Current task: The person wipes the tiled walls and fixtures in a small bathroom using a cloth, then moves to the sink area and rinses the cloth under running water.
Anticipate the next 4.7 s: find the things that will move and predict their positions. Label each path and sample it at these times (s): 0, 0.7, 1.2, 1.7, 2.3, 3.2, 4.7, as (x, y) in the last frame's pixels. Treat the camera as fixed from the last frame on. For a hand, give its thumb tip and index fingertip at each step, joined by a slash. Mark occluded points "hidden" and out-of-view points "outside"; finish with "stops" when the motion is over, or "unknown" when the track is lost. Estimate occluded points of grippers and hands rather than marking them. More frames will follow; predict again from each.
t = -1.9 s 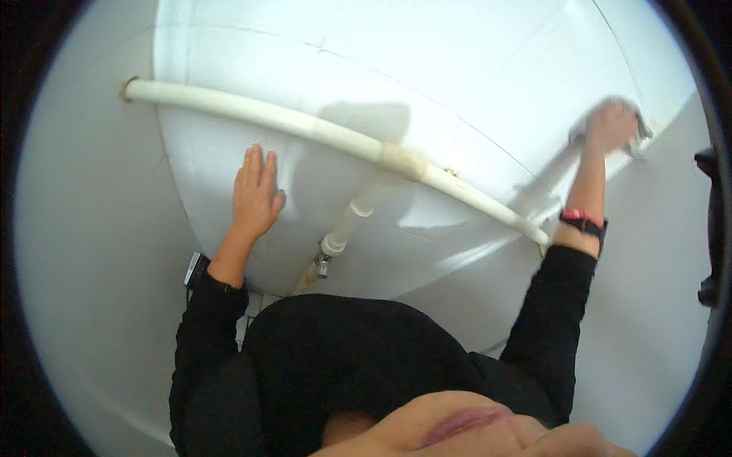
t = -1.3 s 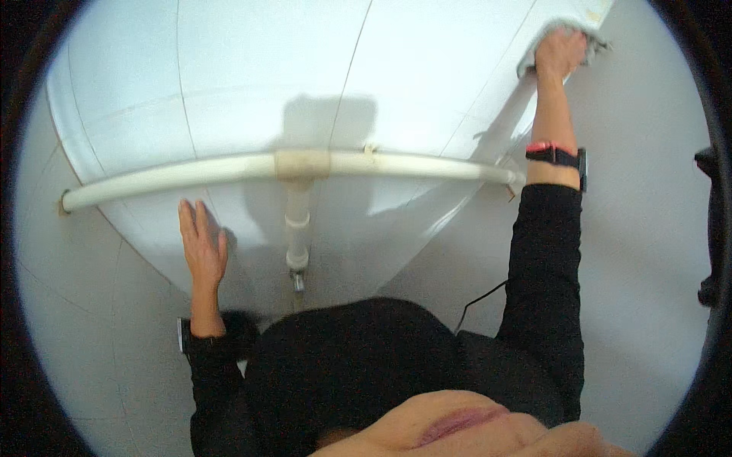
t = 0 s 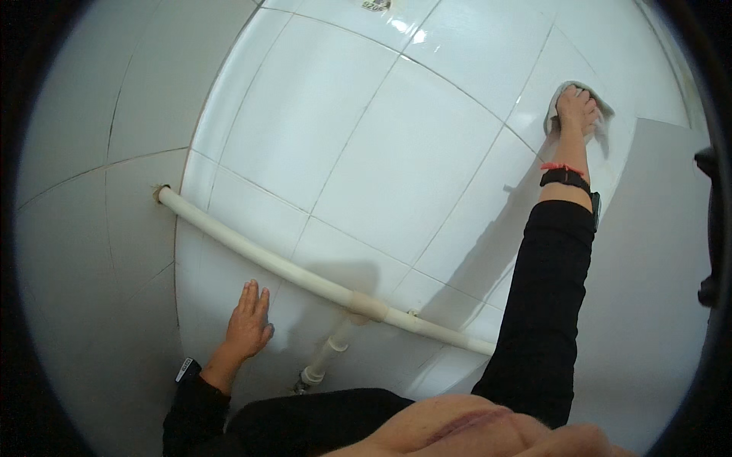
light gray cleaning cloth: (578, 107) (586, 162) (537, 291) (505, 340) (368, 340) (313, 306) (283, 337)
left hand: (267, 328)/(264, 292) (260, 325)/(262, 292) (267, 323)/(268, 288) (266, 322)/(270, 288) (304, 358)/(312, 339) (322, 322)/(327, 312) (266, 320)/(288, 321)
right hand: (561, 74)/(570, 80) (569, 147)/(583, 136) (535, 275)/(545, 270) (494, 335)/(496, 334) (397, 323)/(373, 313) (435, 305)/(437, 294) (446, 304)/(445, 298)

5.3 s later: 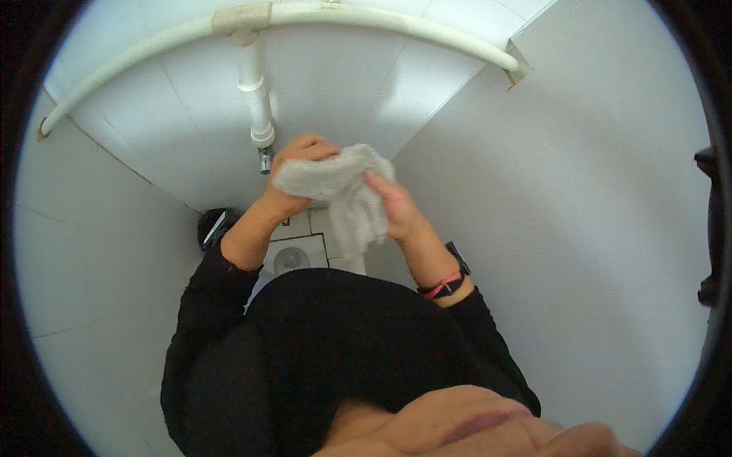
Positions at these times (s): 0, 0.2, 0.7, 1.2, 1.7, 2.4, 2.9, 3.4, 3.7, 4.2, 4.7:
light gray cleaning cloth: (343, 190) (426, 179) (451, 79) (362, 95) (701, 299) hidden hidden hidden hidden (583, 67) hidden
left hand: (326, 162)/(328, 146) (266, 111)/(266, 106) (213, 68)/(200, 51) (209, 96)/(189, 83) (212, 98)/(193, 87) (214, 98)/(199, 89) (205, 98)/(193, 90) (205, 113)/(190, 109) (206, 125)/(185, 121) (209, 101)/(188, 95) (212, 99)/(195, 88)
right hand: (372, 170)/(349, 165) (452, 165)/(436, 153) (430, 81)/(458, 82) (351, 106)/(358, 92) unknown

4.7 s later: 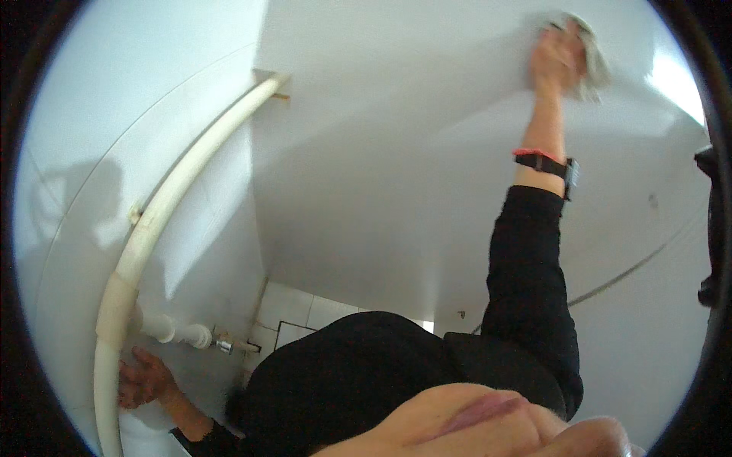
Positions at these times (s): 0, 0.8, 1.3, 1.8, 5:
light gray cleaning cloth: (575, 53) (638, 146) (666, 147) (674, 118) (560, 228)
left hand: (131, 343)/(115, 352) (160, 278)/(143, 259) (135, 245)/(104, 200) (120, 258)/(94, 208) (475, 159)/(441, 125)
right hand: (540, 33)/(556, 26) (617, 134)/(629, 131) (662, 118)/(668, 124) (662, 107)/(670, 101) (569, 207)/(559, 202)

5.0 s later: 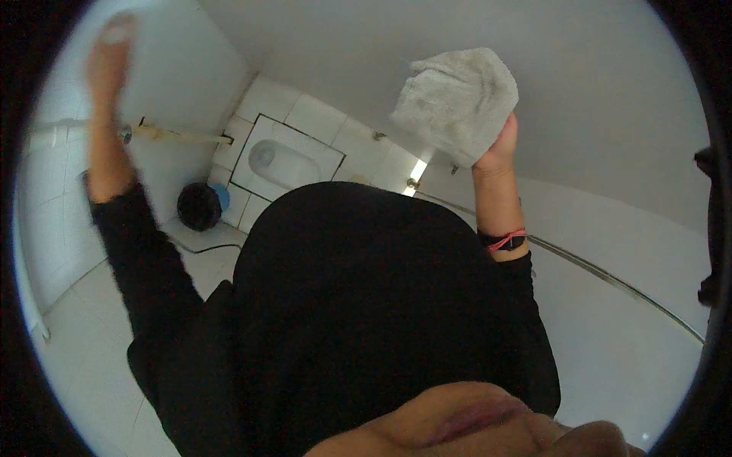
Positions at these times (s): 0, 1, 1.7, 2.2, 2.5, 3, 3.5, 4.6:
light gray cleaning cloth: (457, 105) (397, 117) (408, 131) (422, 127) (432, 126) (375, 35) outside hidden
left hand: (140, 25)/(133, 11) (370, 100)/(368, 77) (417, 98)/(524, 34) (404, 33)/(534, 6) unknown
right hand: (504, 91)/(475, 66) (420, 129)/(411, 127) (415, 145)/(409, 131) (414, 147)/(419, 137) (423, 140)/(430, 135) (398, 87)/(408, 92) outside unknown

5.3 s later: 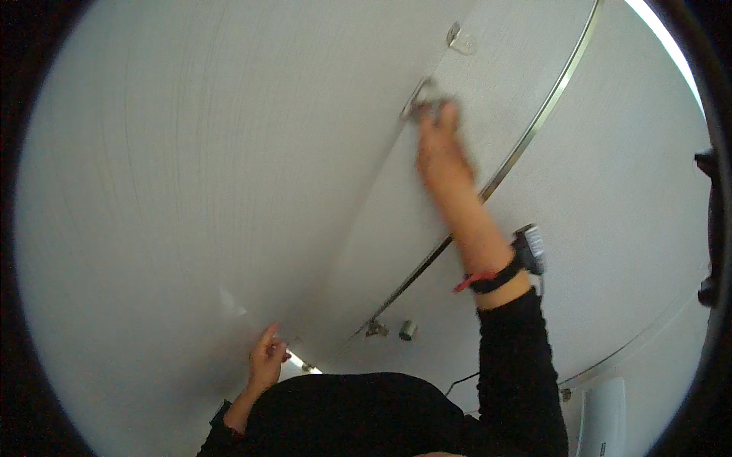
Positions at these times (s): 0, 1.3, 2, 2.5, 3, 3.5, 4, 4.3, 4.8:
light gray cleaning cloth: (432, 107) (336, 291) (336, 311) (340, 297) (337, 293) (323, 329) (315, 342) (316, 355) (280, 310)
left hand: (282, 345)/(275, 325) (250, 364)/(241, 348) (289, 429)/(273, 423) outside outside outside (346, 453)/(328, 452) (343, 449)/(328, 450) (347, 456)/outside
right hand: (437, 139)/(429, 114) (334, 297)/(329, 280) (331, 318)/(325, 308) (339, 303)/(337, 300) (344, 306)/(338, 297) (328, 338)/(321, 331) (320, 346)/(317, 340) (314, 348)/(316, 349) (278, 312)/(281, 305)

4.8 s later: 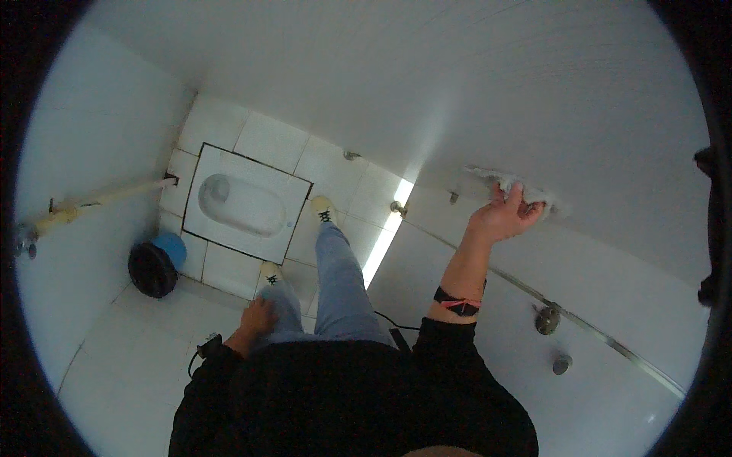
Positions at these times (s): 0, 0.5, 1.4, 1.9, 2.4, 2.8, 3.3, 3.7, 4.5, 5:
light gray cleaning cloth: (515, 189) (607, 214) hidden (183, 3) (159, 15) (243, 49) (343, 92) (210, 42) (226, 67) (210, 61)
left hand: (275, 317)/(269, 306) (270, 318)/(262, 308) (243, 312)/(237, 303) (190, 317)/(191, 312) unknown
right hand: (513, 186)/(521, 187) (611, 202)/(618, 201) unknown

